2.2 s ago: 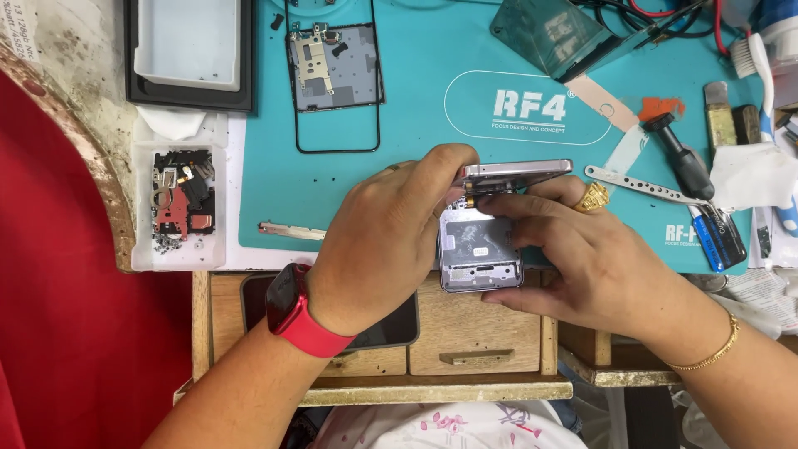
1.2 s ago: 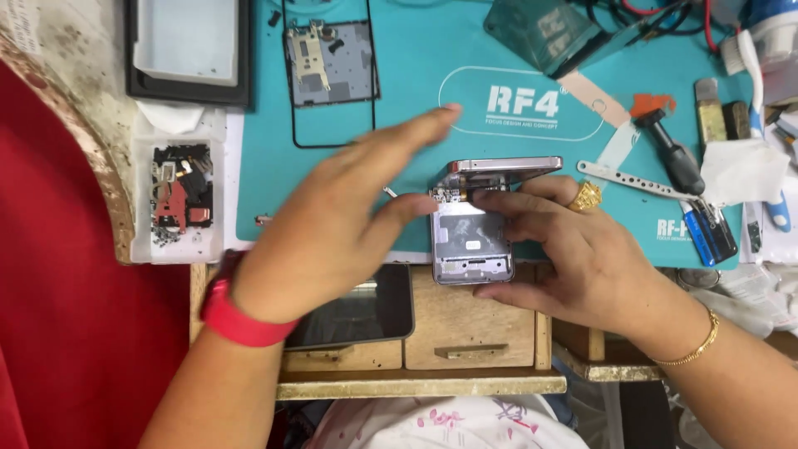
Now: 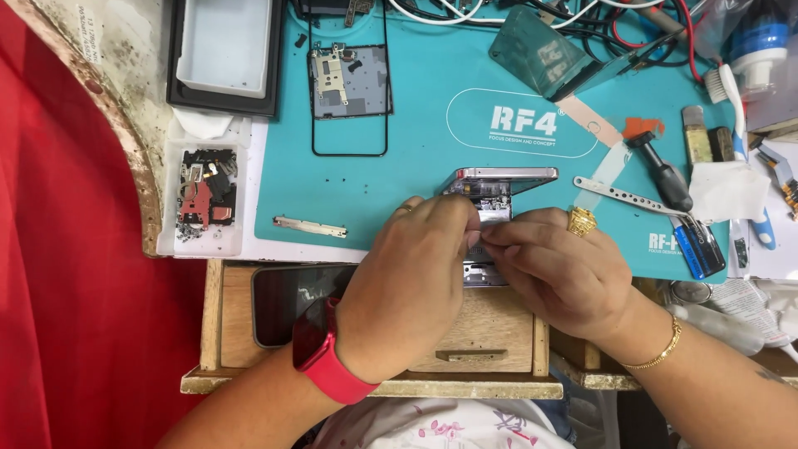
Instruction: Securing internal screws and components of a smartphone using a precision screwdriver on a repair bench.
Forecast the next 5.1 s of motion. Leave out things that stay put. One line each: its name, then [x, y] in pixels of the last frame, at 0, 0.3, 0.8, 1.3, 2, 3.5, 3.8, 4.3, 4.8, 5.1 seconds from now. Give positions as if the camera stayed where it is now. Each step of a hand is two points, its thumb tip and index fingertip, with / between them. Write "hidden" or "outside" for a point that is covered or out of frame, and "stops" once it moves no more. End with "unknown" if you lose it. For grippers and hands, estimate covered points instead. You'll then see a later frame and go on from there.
black precision screwdriver: [662, 172] [662, 172] [662, 172] [662, 172] [662, 172] [693, 195] [366, 184] [366, 172] [486, 148] [634, 204]
small metal bracket: [483, 232] [469, 213] [471, 211] [474, 209] [471, 207] hidden hidden hidden hidden hidden
left hand: [452, 239]/[468, 247] [413, 228]/[441, 220] [426, 240]/[461, 200] [427, 237]/[463, 208] [430, 234]/[456, 206] [448, 245]/[480, 218] [434, 259]/[445, 263] [435, 261]/[458, 254] [443, 247]/[470, 226] [453, 233]/[470, 222]
right hand: [495, 249]/[520, 258] [501, 220]/[515, 219] [491, 217]/[493, 208] [520, 226]/[500, 220] [522, 225]/[499, 213] [730, 200]/[683, 189] [391, 189]/[364, 181] [384, 171]/[360, 167] [504, 152]/[501, 98] [667, 199]/[684, 173]

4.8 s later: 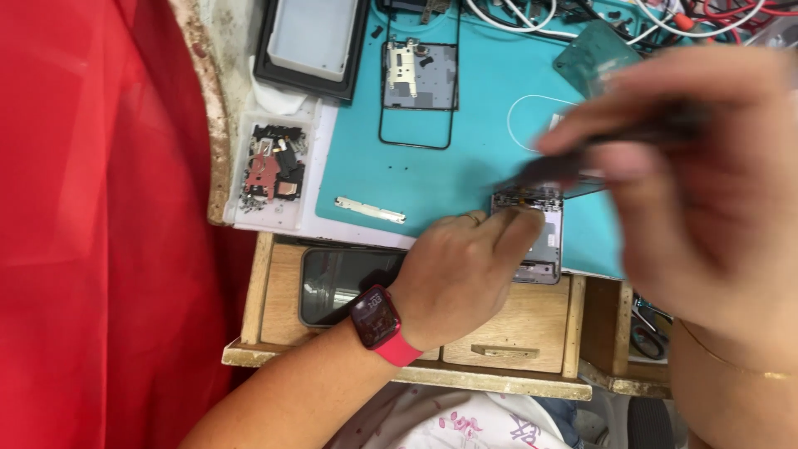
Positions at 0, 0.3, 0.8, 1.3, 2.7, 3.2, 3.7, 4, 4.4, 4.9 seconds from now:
black precision screwdriver: [598, 147] [698, 218] [640, 216] [637, 217] [636, 218] [627, 219] [609, 212] [603, 206] [596, 205] [595, 199]
left hand: [501, 245]/[533, 226] [514, 231]/[534, 222] [537, 235]/[534, 229] [527, 236]/[531, 234] [531, 233]/[527, 234] [517, 231]/[526, 234] [523, 229]/[527, 231] stops
right hand: [626, 152]/[623, 102] [736, 215]/[752, 192] [671, 217]/[683, 201] [671, 215]/[683, 200] [659, 224]/[681, 210] [647, 223]/[667, 209] [612, 207]/[627, 172] [609, 195]/[614, 163] [607, 196]/[613, 167] [612, 188]/[613, 160]

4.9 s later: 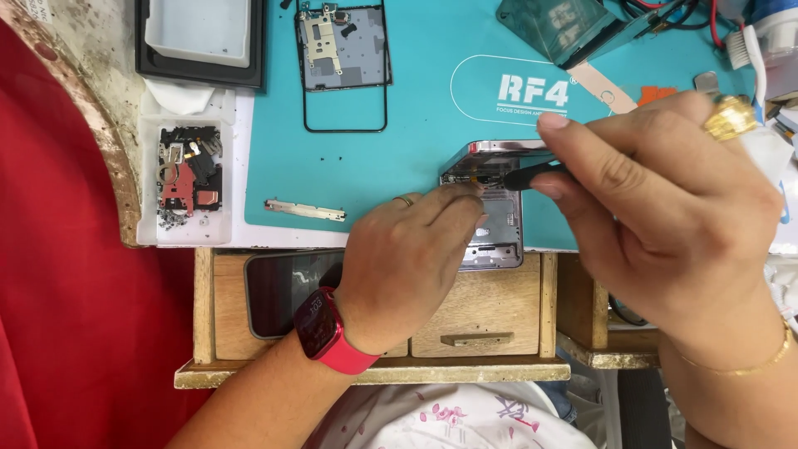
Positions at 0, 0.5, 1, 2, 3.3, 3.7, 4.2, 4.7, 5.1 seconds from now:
black precision screwdriver: [539, 176] [588, 197] [602, 206] [544, 191] [498, 185] [500, 184] [490, 185] [492, 186] [664, 224]
left hand: [472, 214]/[473, 220] [476, 217]/[477, 213] [474, 213]/[474, 216] [412, 192]/[421, 173] [432, 209]/[433, 181] [431, 209]/[434, 180] [431, 207]/[432, 179] [432, 207]/[432, 181] [330, 189]/[332, 176]
right hand: [553, 162]/[550, 129] [636, 187]/[628, 162] [663, 204]/[671, 174] [578, 193]/[567, 167] [555, 176]/[503, 166] [509, 187]/[546, 179] [517, 203]/[548, 193] [501, 200]/[564, 198] [610, 247]/[606, 231]

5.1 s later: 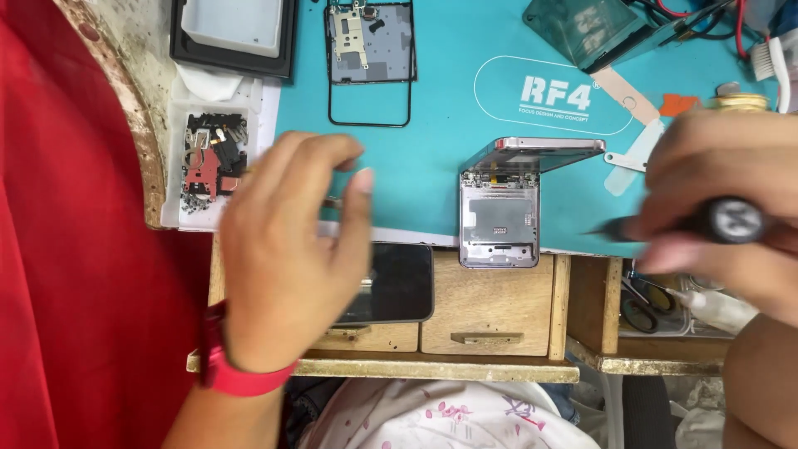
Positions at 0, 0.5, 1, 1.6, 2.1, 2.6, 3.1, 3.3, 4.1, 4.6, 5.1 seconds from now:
black precision screwdriver: [692, 223] [555, 215] [663, 181] [705, 213] [603, 219] [609, 187] [596, 189] [593, 191] [580, 198] [577, 232] [572, 240]
long silver metal strip: [332, 202] [342, 205] [344, 205] [338, 206] [517, 216] [508, 183] stops
left hand: [360, 176]/[361, 164] [323, 201]/[326, 205] [327, 205]/[325, 205] [319, 205]/[323, 212] [499, 206]/[494, 218] [428, 160]/[433, 169] [416, 184]/[443, 173] [416, 195]/[449, 180] [465, 214]/[479, 211] [470, 215]/[483, 199] [471, 216]/[485, 197]
right hand: [637, 244]/[630, 229] [548, 224]/[538, 211] [663, 201]/[641, 186] [651, 206]/[642, 188] [538, 214]/[539, 211] [552, 187]/[555, 185] [545, 191]/[547, 184] [545, 190]/[547, 182] [559, 197]/[547, 194] [590, 221]/[542, 203] [594, 229]/[536, 195]

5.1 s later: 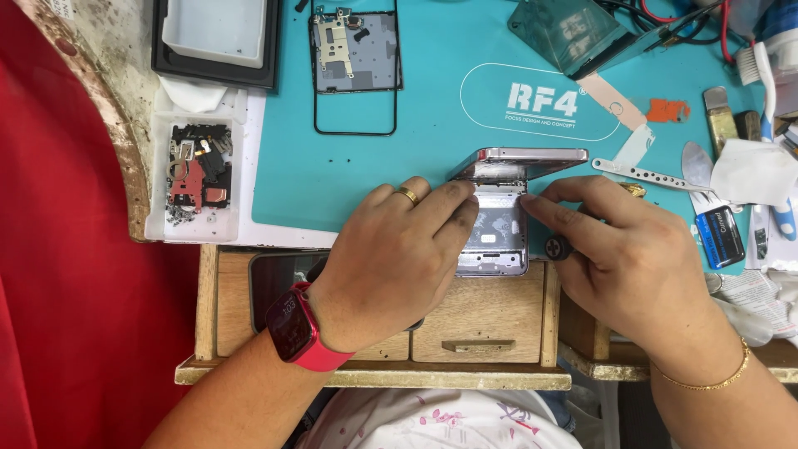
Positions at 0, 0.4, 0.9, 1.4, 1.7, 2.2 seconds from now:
black precision screwdriver: [560, 247] [555, 244] [559, 241] [628, 201] [337, 154] [306, 154]
left hand: [458, 224]/[472, 204] [437, 210]/[454, 211] [452, 227]/[480, 218] [451, 231]/[486, 215] [446, 247]/[446, 256] [450, 247]/[460, 246]
right hand: [582, 235]/[524, 202] [585, 240]/[522, 198] [581, 233]/[527, 201] [656, 181]/[675, 132] [362, 150]/[344, 143] [326, 149]/[304, 138]

